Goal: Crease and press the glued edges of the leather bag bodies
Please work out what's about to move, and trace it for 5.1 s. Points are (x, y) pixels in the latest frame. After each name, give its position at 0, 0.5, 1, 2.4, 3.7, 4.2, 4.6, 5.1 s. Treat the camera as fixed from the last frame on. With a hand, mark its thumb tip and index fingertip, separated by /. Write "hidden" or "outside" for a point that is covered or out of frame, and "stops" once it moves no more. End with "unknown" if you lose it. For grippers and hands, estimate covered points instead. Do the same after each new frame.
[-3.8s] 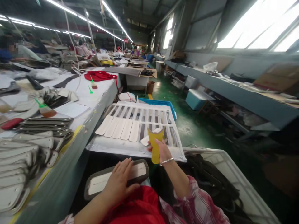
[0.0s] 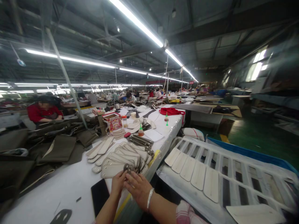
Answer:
olive oblong base panel with studs: (128, 170) (115, 170) (123, 169) outside outside outside outside outside
left hand: (128, 172)/(129, 171) (102, 164)/(102, 164) (110, 165)/(111, 164) unknown
right hand: (131, 193)/(125, 183) (133, 184)/(131, 179) (130, 171)/(135, 152) outside outside outside outside outside

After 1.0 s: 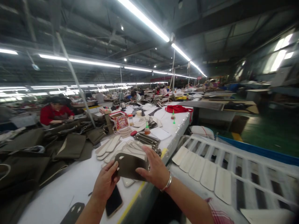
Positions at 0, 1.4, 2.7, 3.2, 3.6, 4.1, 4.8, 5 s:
olive oblong base panel with studs: (131, 167) outside outside outside outside outside outside outside
right hand: (139, 170)/(143, 151) outside outside outside outside outside outside outside

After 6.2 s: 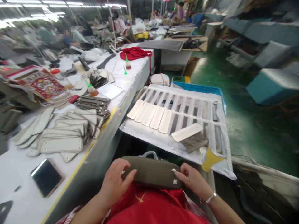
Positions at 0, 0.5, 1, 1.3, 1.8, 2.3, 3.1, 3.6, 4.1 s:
olive leather bag body: (150, 158) (150, 158) (150, 158) (150, 158) (148, 166) (145, 174) (148, 176) (147, 174) (145, 175)
olive oblong base panel with studs: (151, 172) (145, 172) (142, 170) (140, 170) (141, 169) (135, 169) (143, 171) (141, 173) (138, 174)
left hand: (133, 170)/(130, 167) (116, 164)/(112, 171) (116, 164)/(111, 166) (117, 164)/(112, 165) (116, 164)/(114, 161) (118, 165)/(119, 148) (139, 186)/(138, 161) (136, 170)/(138, 162) (123, 165)/(128, 155)
right hand: (174, 170)/(182, 175) (171, 169)/(179, 174) (169, 169)/(177, 173) (164, 162)/(169, 157) (120, 178)/(124, 156) (134, 187)/(140, 151) (145, 182)/(149, 161) (146, 178)/(143, 164) (157, 194)/(155, 177)

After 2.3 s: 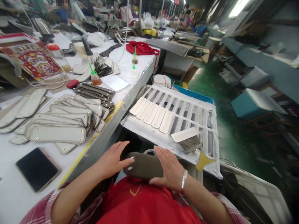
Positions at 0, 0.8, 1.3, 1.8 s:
olive oblong base panel with studs: (149, 166) (155, 169) (153, 170) (151, 171)
left hand: (133, 160)/(132, 143) (151, 182)/(149, 158) (149, 167)/(150, 159) (135, 161)/(139, 151)
right hand: (149, 183)/(153, 149) (158, 179)/(159, 159) (158, 175)/(155, 162) (172, 191)/(168, 175)

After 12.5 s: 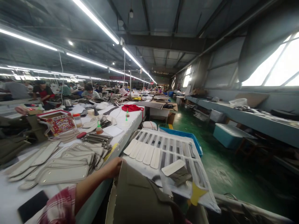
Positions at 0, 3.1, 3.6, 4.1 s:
small olive leather patch: hidden hidden (181, 170) (172, 149)

